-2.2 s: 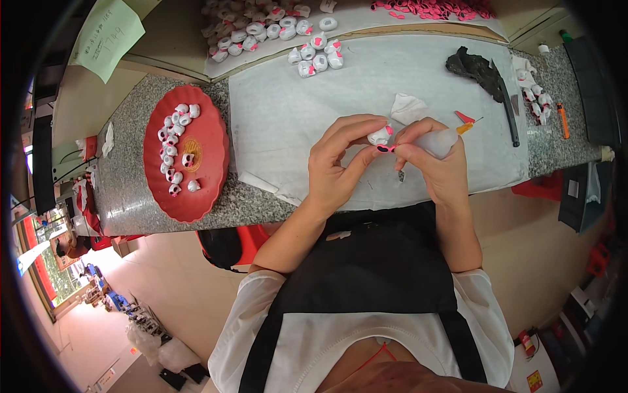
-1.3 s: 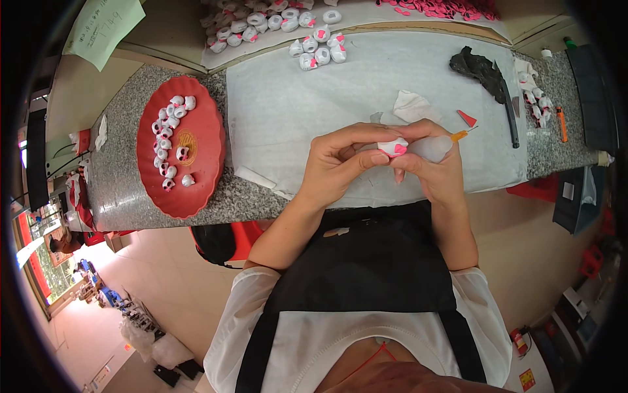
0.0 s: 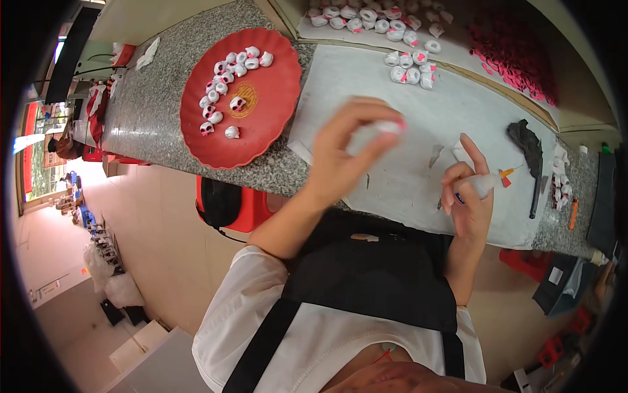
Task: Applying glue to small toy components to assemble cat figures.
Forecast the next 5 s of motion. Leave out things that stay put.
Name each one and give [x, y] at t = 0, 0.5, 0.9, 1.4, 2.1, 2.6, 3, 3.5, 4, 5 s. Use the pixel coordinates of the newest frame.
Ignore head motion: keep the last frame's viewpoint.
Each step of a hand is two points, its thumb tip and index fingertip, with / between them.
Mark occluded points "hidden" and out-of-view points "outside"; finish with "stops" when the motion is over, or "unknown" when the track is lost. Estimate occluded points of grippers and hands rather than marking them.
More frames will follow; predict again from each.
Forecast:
glue bottle with orange nozzle: [477, 186] [484, 189] [513, 186] [495, 215] [487, 220] [487, 220] [487, 221] [484, 221] [508, 107] [482, 183]
white cat head with pink bow: [390, 127] [246, 44] stops
white cat head with pink bow: [398, 75] [398, 71] [425, 126] [443, 148] [443, 149] [446, 153] [447, 156] [445, 155] [433, 137] [444, 153]
left hand: [385, 133]/[384, 115] [393, 80]/[397, 67] [428, 137]/[429, 119] [437, 159]/[441, 128] [434, 162]/[440, 132] [436, 166]/[442, 136] [437, 169]/[444, 138] [436, 169]/[445, 143] [426, 152]/[427, 121] [434, 164]/[442, 140]
right hand: [461, 182]/[461, 146] [483, 192]/[488, 163] [509, 197]/[517, 179] [475, 224]/[513, 212] [456, 226]/[503, 217] [464, 230]/[503, 218] [462, 227]/[504, 219] [461, 226]/[500, 216] [496, 109]/[506, 96] [455, 178]/[461, 172]

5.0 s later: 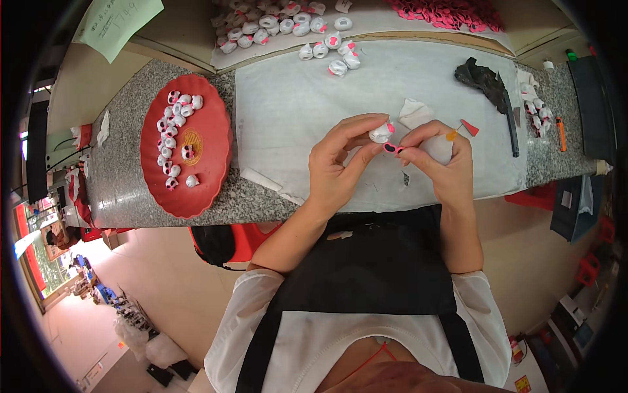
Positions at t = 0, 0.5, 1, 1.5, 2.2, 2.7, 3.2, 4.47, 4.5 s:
glue bottle with orange nozzle: [438, 147] [428, 146] [425, 151] [427, 150] [434, 147] [436, 140] [462, 133] [442, 184] [442, 185]
white cat head with pink bow: [381, 133] [376, 137] [389, 149] [394, 144] [407, 144] [249, 144] [154, 156] stops
white cat head with pink bow: [338, 68] [338, 68] [338, 68] [338, 68] [338, 68] [334, 67] [353, 103] [369, 127] [370, 128]
left hand: [379, 146]/[378, 119] [382, 153]/[380, 127] [381, 163]/[384, 138] [384, 160]/[388, 135] [394, 165]/[397, 141] [319, 88]/[320, 68] [362, 113]/[361, 94] [367, 143]/[359, 107] [367, 143]/[359, 107]
right hand: [406, 152]/[411, 144] [397, 151]/[408, 132] [393, 164]/[394, 139] [397, 158]/[394, 135] [406, 160]/[403, 133] [434, 146]/[432, 114] [462, 143]/[461, 116] [416, 203]/[459, 177] [416, 203]/[460, 176]

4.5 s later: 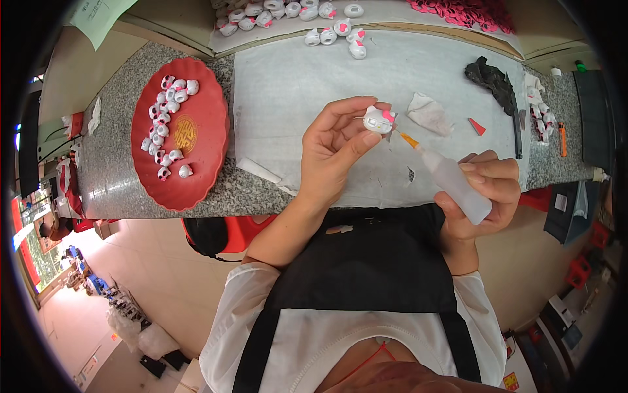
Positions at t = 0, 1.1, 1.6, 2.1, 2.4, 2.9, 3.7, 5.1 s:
glue bottle with orange nozzle: [456, 186] [449, 186] [474, 157] [429, 15] [445, 34] [449, 139] [430, 146] [434, 146]
white cat head with pink bow: [379, 120] [385, 126] [375, 114] [367, 112] [369, 111] [384, 121] [391, 132] [398, 136]
left hand: [377, 136]/[370, 98] [386, 144]/[381, 108] [377, 135]/[370, 99] [369, 130]/[359, 97] [368, 128]/[359, 94] [385, 137]/[382, 107] [387, 146]/[386, 119] [391, 147]/[393, 125]
right hand: [429, 203]/[474, 178] [415, 199]/[466, 177] [452, 162]/[486, 141] [431, 22]/[433, 10] [437, 36]/[441, 28] [414, 143]/[419, 135] [398, 153]/[407, 114] [404, 150]/[404, 127]

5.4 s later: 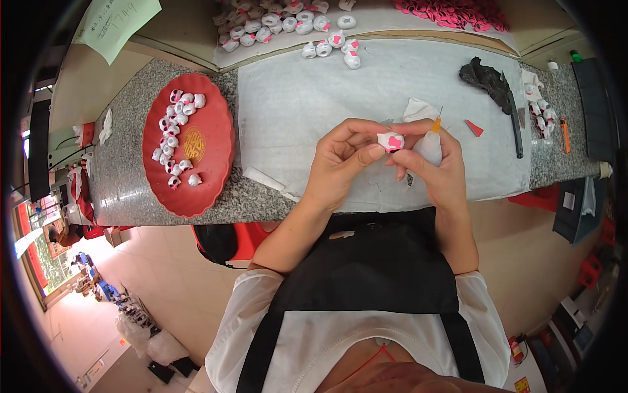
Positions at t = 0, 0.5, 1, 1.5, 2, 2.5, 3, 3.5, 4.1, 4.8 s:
glue bottle with orange nozzle: [428, 148] [451, 139] [434, 152] [421, 146] [420, 144] [439, 135] [453, 140] [440, 151] [450, 146] [468, 173]
white cat head with pink bow: [391, 141] [378, 129] [379, 132] [385, 135] [385, 138] [377, 130] [375, 128] [379, 133] hidden hidden
white cat head with pink bow: [309, 50] [309, 50] [309, 50] [309, 50] [309, 50] [309, 50] [309, 50] [309, 50] [306, 48] [374, 123]
pink toy sunglasses: [391, 150] [381, 136] [377, 139] [387, 144] [384, 147] [376, 138] [374, 135] [378, 139] hidden hidden
crumpled white tissue: [419, 109] [416, 131] [396, 134] [404, 133] [410, 133] [415, 132] [421, 139] [400, 153] [427, 115] [427, 115]
left hand: [381, 150]/[383, 130] [373, 140]/[372, 116] [376, 142]/[374, 121] [380, 150]/[378, 124] [380, 149]/[380, 127] [379, 145]/[377, 119] [380, 141]/[376, 118] [372, 144]/[369, 119] [315, 59]/[314, 41] [375, 138]/[365, 103]
right hand: [402, 154]/[399, 132] [421, 132]/[423, 120] [416, 139]/[418, 125] [388, 152]/[391, 127] [391, 149]/[390, 128] [428, 135]/[432, 128] [421, 132]/[424, 128] [413, 140]/[415, 135] [447, 153]/[455, 126] [443, 184]/[484, 162]

